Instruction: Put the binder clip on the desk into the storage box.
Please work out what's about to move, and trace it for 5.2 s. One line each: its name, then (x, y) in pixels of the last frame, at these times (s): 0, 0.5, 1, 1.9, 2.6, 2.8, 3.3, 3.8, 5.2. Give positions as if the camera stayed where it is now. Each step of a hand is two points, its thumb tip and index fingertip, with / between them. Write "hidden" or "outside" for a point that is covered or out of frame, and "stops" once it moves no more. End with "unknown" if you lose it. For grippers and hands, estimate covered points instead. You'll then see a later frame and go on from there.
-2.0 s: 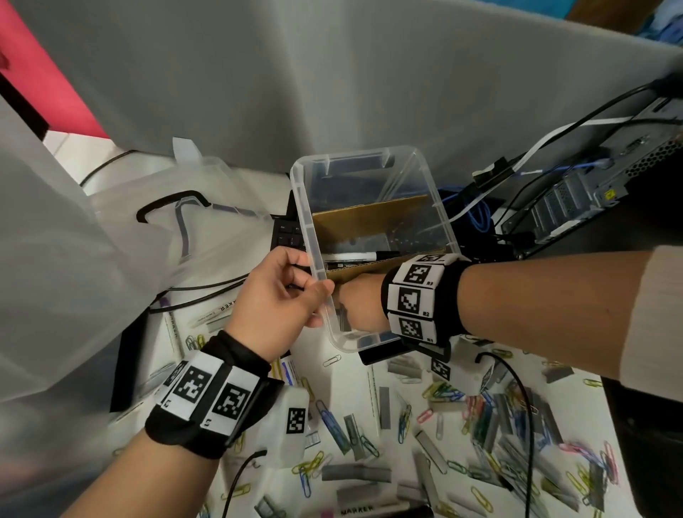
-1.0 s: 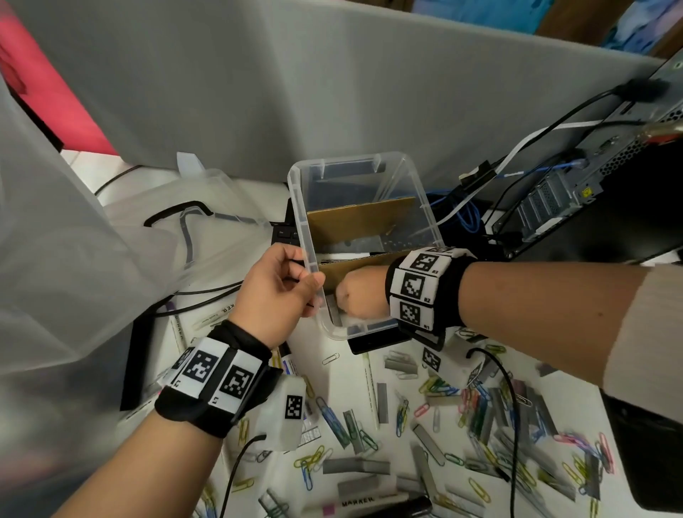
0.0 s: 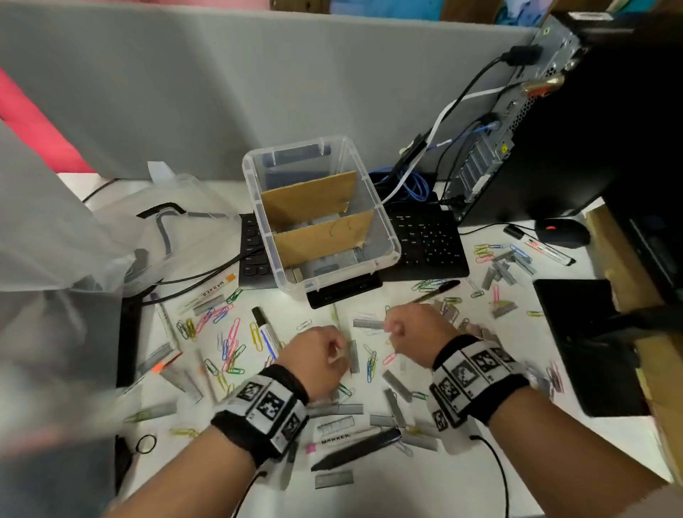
silver staple strip: (368, 324) (368, 323) (381, 311) (393, 291) (388, 275) (386, 276) (381, 273) (372, 260) hidden
silver staple strip: (353, 357) hidden hidden (386, 292) (384, 276) (385, 276) (381, 273) (371, 260) hidden
left hand: (345, 354)/(344, 351) (358, 352)/(351, 322) (354, 352)/(358, 327) (403, 317)/(390, 275) (412, 301)/(390, 249) (395, 280)/(388, 248) (380, 268)/(371, 235) (368, 255)/(366, 227) (278, 250)/(264, 213)
right hand: (399, 327)/(392, 336) (373, 323)/(370, 320) (393, 318)/(392, 318) (399, 295)/(397, 295) (393, 281)/(391, 284) (392, 282)/(392, 282) (375, 300)/(368, 248) (366, 289)/(363, 236) (318, 264)/(309, 269)

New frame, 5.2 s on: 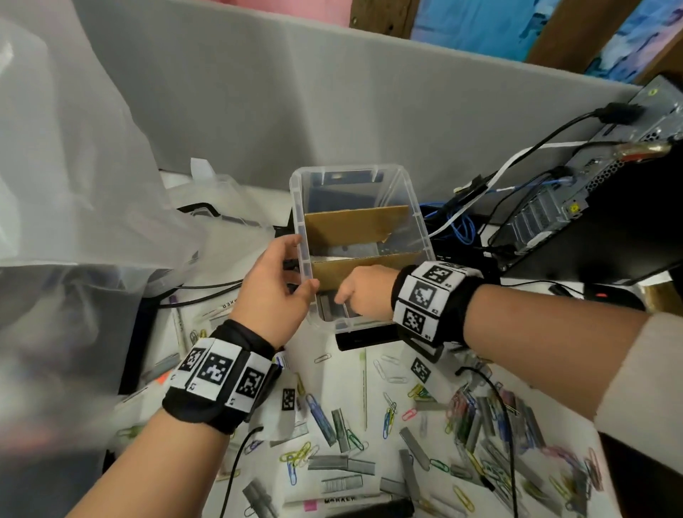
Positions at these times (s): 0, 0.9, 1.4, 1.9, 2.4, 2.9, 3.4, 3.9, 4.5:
silver staple strip: (415, 449) (415, 449) (415, 449) (415, 449) (419, 433) (422, 417) (432, 396) (426, 394) (459, 362)
silver staple strip: (410, 474) (410, 474) (410, 474) (410, 474) (399, 428) (389, 387) (395, 382) (394, 389) hidden
left hand: (314, 279)/(307, 237) (313, 280)/(305, 239) (315, 278)/(304, 236) (401, 398)/(405, 392) (428, 472)/(409, 433) (389, 403)/(390, 401) (397, 390)/(402, 374) (394, 390)/(408, 388) (421, 378)/(429, 382)
right hand: (352, 299)/(340, 300) (341, 306)/(342, 306) (359, 290)/(360, 299) (432, 394)/(440, 404) (417, 434)/(430, 439) (424, 421)/(420, 406) (435, 396)/(431, 375) (426, 396)/(436, 380) (467, 371)/(481, 356)

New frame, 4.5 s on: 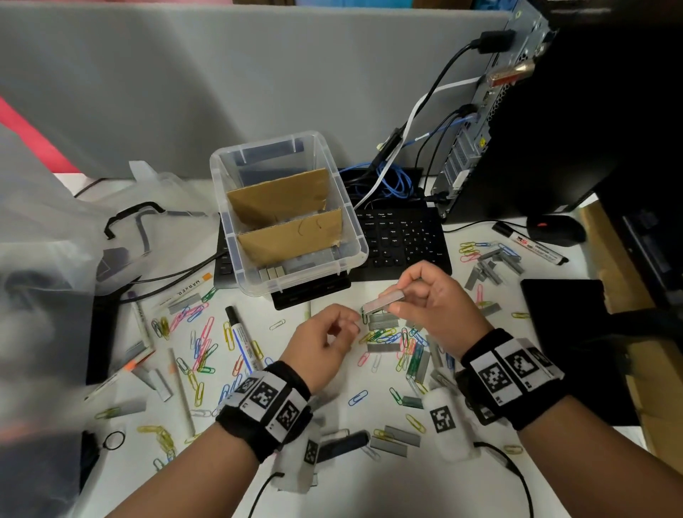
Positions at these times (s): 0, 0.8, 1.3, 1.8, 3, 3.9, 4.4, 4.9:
silver staple strip: (383, 301) (390, 300) (377, 317) (366, 304) (358, 297) (355, 294) (352, 281) (331, 284)
left hand: (354, 322)/(361, 324) (342, 316)/(346, 328) (343, 328)/(352, 318) (361, 315)/(371, 311) (349, 297)/(359, 286) (340, 295)/(338, 284) (354, 302)/(344, 291) (343, 298)/(323, 304)
right hand: (390, 307)/(399, 291) (398, 307)/(407, 292) (383, 322)/(388, 307) (367, 316)/(368, 293) (357, 302)/(362, 294) (369, 304)/(366, 289) (364, 279)/(363, 266) (325, 315)/(330, 280)

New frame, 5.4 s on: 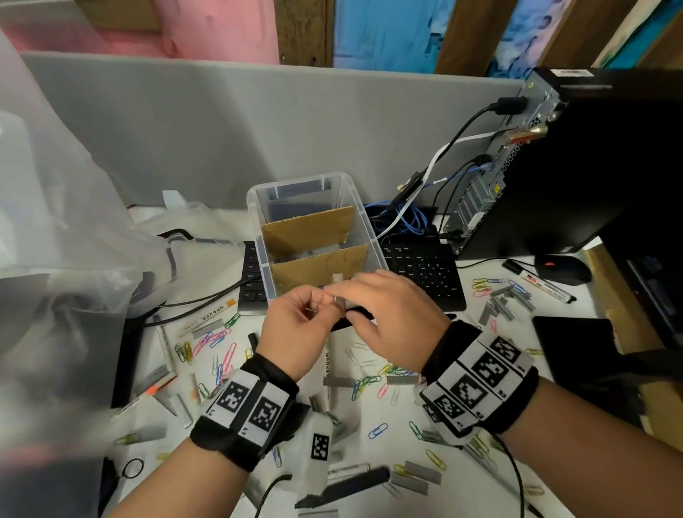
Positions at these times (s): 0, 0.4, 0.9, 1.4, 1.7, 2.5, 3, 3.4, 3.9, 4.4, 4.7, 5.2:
silver staple strip: (340, 304) (326, 280) (322, 299) hidden hidden hidden hidden hidden hidden hidden hidden hidden
silver staple strip: (423, 472) (423, 472) (423, 472) (423, 472) (423, 472) (423, 472) (423, 472) (415, 455) (397, 368) (392, 331) (392, 316) (385, 306)
left hand: (335, 302)/(335, 312) (276, 276)/(268, 267) (275, 292)/(260, 248) (276, 292)/(259, 252) (275, 292)/(260, 251) (282, 295)/(274, 270) (357, 417)/(351, 411) (342, 415)/(350, 409) (353, 394)/(354, 400) (378, 333)/(384, 335) (379, 310)/(389, 305) (382, 299)/(389, 296)
right hand: (352, 314)/(327, 290) (343, 268)/(315, 269) (324, 290)/(315, 293) (317, 298)/(315, 296) (311, 299)/(312, 297) (354, 279)/(351, 284) (419, 437)/(417, 439) (422, 444)/(420, 446) (401, 384)/(404, 376) (394, 315)/(395, 320) (398, 295)/(400, 296) (396, 279)/(394, 285)

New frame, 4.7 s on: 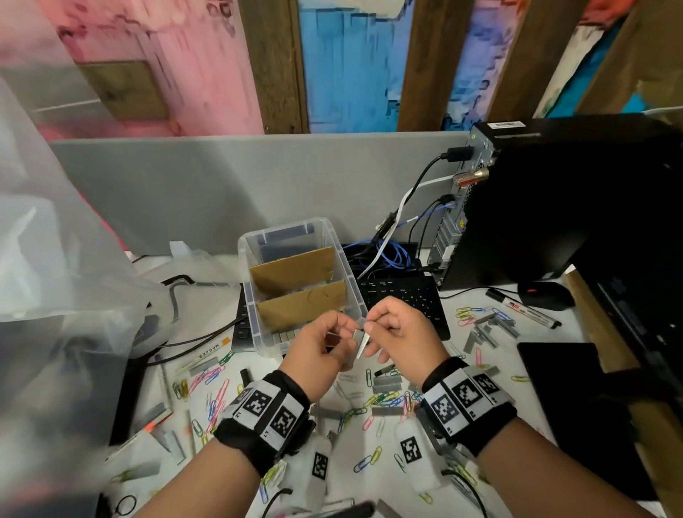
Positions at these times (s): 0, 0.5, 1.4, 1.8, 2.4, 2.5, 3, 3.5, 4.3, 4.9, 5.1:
silver staple strip: (362, 345) (353, 335) (341, 309) (334, 305) (325, 306) (320, 306) (311, 332) (309, 338) (304, 336) hidden hidden
left hand: (350, 339)/(357, 335) (351, 329)/(357, 326) (342, 321)/(339, 321) (336, 316)/(330, 313) (314, 301)/(298, 288) (285, 294)/(275, 289) (264, 314)/(248, 281) (264, 313)/(247, 282) (265, 313)/(247, 280) (308, 340)/(313, 335) (332, 390)/(341, 385)
right hand: (367, 325)/(368, 325) (363, 310)/(359, 316) (328, 341)/(334, 290) (328, 326)/(326, 292) (331, 313)/(311, 297) (328, 304)/(311, 294) (309, 324)/(309, 325) (316, 329)/(316, 329) (307, 325)/(305, 327) (338, 319)/(330, 321) (373, 359)/(373, 369)

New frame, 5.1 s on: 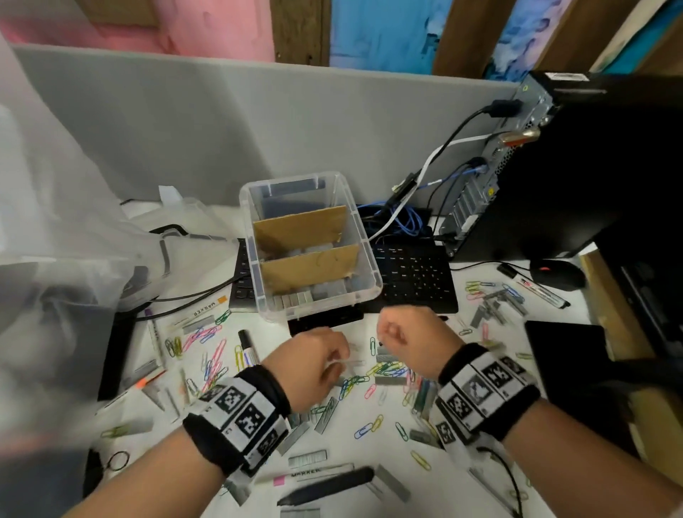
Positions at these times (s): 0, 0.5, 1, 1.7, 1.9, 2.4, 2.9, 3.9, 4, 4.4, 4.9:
silver staple strip: (391, 380) (385, 381) (403, 342) (392, 319) (390, 318) (388, 316) (386, 315) (366, 294) (362, 287) (346, 290) (320, 288)
silver staple strip: (332, 373) (346, 359) (362, 341) (385, 314) (385, 317) (384, 316) (384, 315) (364, 294) (360, 287) (346, 291) (322, 289)
left hand: (340, 359)/(349, 355) (328, 375)/(333, 362) (356, 348)/(354, 344) (372, 329)/(393, 317) (377, 337)/(374, 324) (370, 339)/(378, 325) (367, 322)/(384, 316) (361, 305)/(357, 287) (356, 299)/(348, 279) (347, 289)/(331, 260) (266, 273)/(248, 249)
right hand: (385, 330)/(384, 340) (397, 375)/(390, 377) (402, 344)/(392, 320) (388, 317)/(393, 308) (385, 317)/(391, 307) (393, 313)/(394, 297) (391, 312)/(389, 290) (355, 322)/(364, 280) (352, 320)/(356, 268) (362, 295)/(329, 284) (335, 277)/(313, 280)

